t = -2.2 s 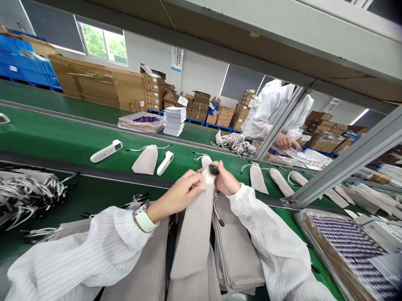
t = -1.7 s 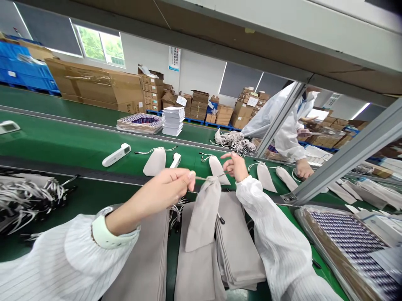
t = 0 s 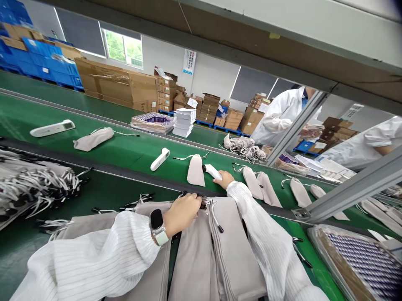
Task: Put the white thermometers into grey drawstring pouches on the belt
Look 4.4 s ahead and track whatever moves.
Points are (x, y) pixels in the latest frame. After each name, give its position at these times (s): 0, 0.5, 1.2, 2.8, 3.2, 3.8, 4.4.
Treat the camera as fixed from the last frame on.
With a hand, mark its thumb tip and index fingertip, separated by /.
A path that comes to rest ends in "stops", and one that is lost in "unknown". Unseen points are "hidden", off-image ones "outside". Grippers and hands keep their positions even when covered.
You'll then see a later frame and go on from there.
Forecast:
white thermometer: (213, 172) (239, 165) (249, 177) hidden hidden hidden hidden
white thermometer: (160, 159) (160, 159) (160, 159) (160, 159) (160, 159) (224, 172) (224, 172)
grey drawstring pouch: (193, 255) (195, 254) (204, 247) (332, 192) stops
grey drawstring pouch: hidden hidden hidden (193, 261) (198, 264) (208, 259) (209, 243)
left hand: (194, 212)/(198, 208) (196, 216)/(195, 217) (216, 208)/(208, 210) (188, 220)/(197, 214) (198, 227)/(196, 229) (216, 218)/(215, 218) (215, 199)/(216, 205)
right hand: (214, 180)/(218, 174) (230, 165)/(235, 157) (247, 162)/(248, 154) (221, 195)/(219, 181) (219, 185)/(218, 180) (222, 177)/(226, 176) (228, 166)/(226, 158)

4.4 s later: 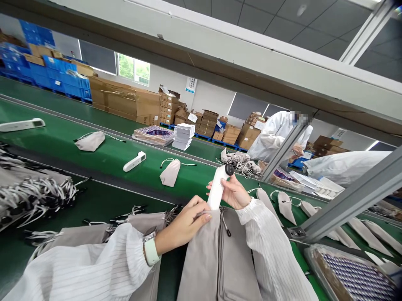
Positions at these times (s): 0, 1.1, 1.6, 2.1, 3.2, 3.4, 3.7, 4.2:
white thermometer: (134, 161) (134, 161) (134, 161) (134, 161) (189, 173) (202, 154) (218, 153) (222, 169)
grey drawstring pouch: (201, 255) (256, 197) (244, 195) (256, 200) stops
grey drawstring pouch: (237, 259) (237, 259) (237, 259) (237, 259) (186, 260) (193, 251) (209, 244) (225, 230)
left hand: (209, 212)/(210, 219) (234, 264)/(244, 259) outside (202, 231)/(211, 222) (186, 234)/(191, 233) (205, 229)/(199, 232) (210, 218)/(200, 219) (205, 192)/(206, 196)
right hand: (222, 180)/(220, 173) (242, 180)/(234, 174) (243, 187)/(248, 183) (207, 187)/(206, 178) (193, 178)/(196, 173) (203, 164)/(208, 158) (210, 163)/(224, 142) (219, 159)/(213, 153)

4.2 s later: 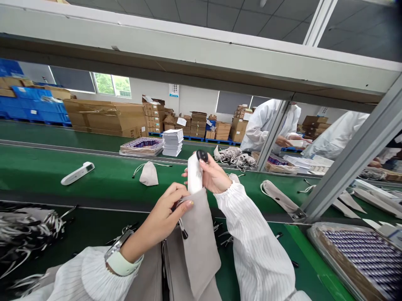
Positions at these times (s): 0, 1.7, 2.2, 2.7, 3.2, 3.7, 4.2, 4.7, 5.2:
white thermometer: (78, 173) (78, 173) (78, 173) (78, 173) (78, 173) (78, 173) (78, 173) (78, 173) (163, 176)
grey drawstring pouch: (199, 241) hidden (214, 193) (239, 189) stops
grey drawstring pouch: hidden (196, 266) (196, 266) (196, 266) (196, 266) (196, 266) (191, 257) (182, 256) (185, 255)
left hand: (191, 198)/(194, 202) (187, 240)/(196, 224) (199, 221)/(202, 213) (200, 219)/(195, 223) (198, 220)/(195, 222) (198, 220)/(196, 223) (198, 220)/(197, 222) (199, 224)/(198, 226) (199, 220)/(193, 228)

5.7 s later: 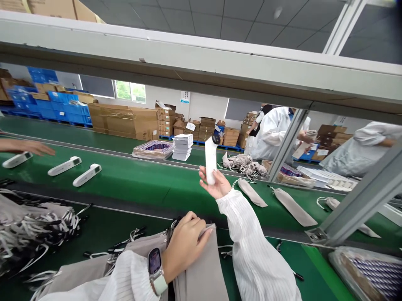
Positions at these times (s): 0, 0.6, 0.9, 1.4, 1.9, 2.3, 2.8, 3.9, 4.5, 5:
white thermometer: (211, 159) (238, 196) (232, 207) (242, 205) hidden hidden hidden hidden hidden hidden
grey drawstring pouch: (205, 269) (216, 271) (213, 283) (236, 277) (239, 263) hidden (228, 266) (263, 207) (325, 216) (325, 216)
left hand: (208, 229)/(202, 240) (202, 230)/(201, 239) (208, 233)/(205, 241) (216, 230)/(214, 239) (208, 214)/(203, 217) (207, 227)/(199, 247) (206, 208)/(213, 209) (213, 241)/(216, 227) stops
right hand: (212, 170)/(210, 164) (219, 194)/(217, 187) (221, 203)/(217, 195) (234, 189)/(237, 181) (203, 196)/(200, 215) (233, 182)/(228, 190) (203, 239)/(191, 218) (246, 191)/(246, 180) (237, 196)/(233, 185) (235, 196)/(230, 190)

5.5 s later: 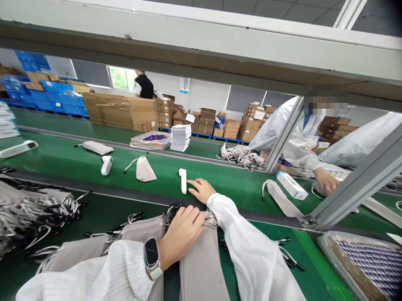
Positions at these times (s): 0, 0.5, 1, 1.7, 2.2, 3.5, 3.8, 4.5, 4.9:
white thermometer: (183, 180) (192, 177) (219, 151) (193, 162) hidden hidden hidden hidden hidden
white thermometer: (107, 165) (107, 165) (107, 165) (107, 165) (107, 165) (107, 165) (107, 165) (178, 177) (191, 161)
grey drawstring pouch: (202, 263) (200, 258) (209, 245) (192, 235) (192, 233) (198, 218) (236, 183) (299, 195) (299, 195)
grey drawstring pouch: hidden hidden hidden hidden hidden (194, 261) (194, 261) (194, 261) (198, 250)
left hand: (204, 225)/(202, 222) (192, 231)/(196, 229) (202, 216)/(201, 219) (193, 192)/(195, 194) (189, 189)/(186, 193) (187, 185)/(186, 196) (191, 229)/(198, 219) (191, 232)/(192, 233) (201, 227)/(196, 224)
right hand: (191, 190)/(188, 182) (197, 188)/(197, 178) (212, 158)/(226, 142) (197, 164)/(199, 148) (190, 171)/(185, 190) unknown

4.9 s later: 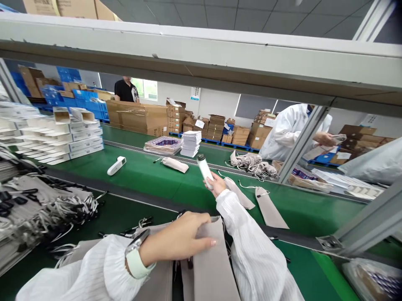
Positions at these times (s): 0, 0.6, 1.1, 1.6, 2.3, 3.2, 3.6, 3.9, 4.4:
white thermometer: (205, 169) (221, 174) hidden hidden hidden hidden hidden hidden hidden
white thermometer: (116, 166) (116, 166) (116, 166) (116, 166) (116, 166) (116, 166) (116, 166) (179, 179) (184, 179)
grey drawstring pouch: (212, 263) (220, 252) (198, 248) (220, 251) (241, 195) (255, 204) stops
grey drawstring pouch: hidden hidden hidden hidden (215, 277) (225, 277) (217, 267) (215, 272) (211, 269)
left hand: (215, 239)/(209, 235) (208, 206)/(205, 214) (199, 192)/(196, 197) (204, 211)/(200, 236) (208, 243)/(211, 242) (221, 238)/(209, 247) (214, 233)/(212, 239) (212, 239)/(209, 247) (210, 227)/(211, 234)
right hand: (205, 178)/(208, 170) (218, 169)/(221, 157) (207, 174)/(198, 192) (228, 167)/(221, 173) (237, 186)/(244, 179) (192, 194)/(193, 182) (172, 198)/(172, 186) (178, 194)/(181, 187) (192, 182)/(192, 183)

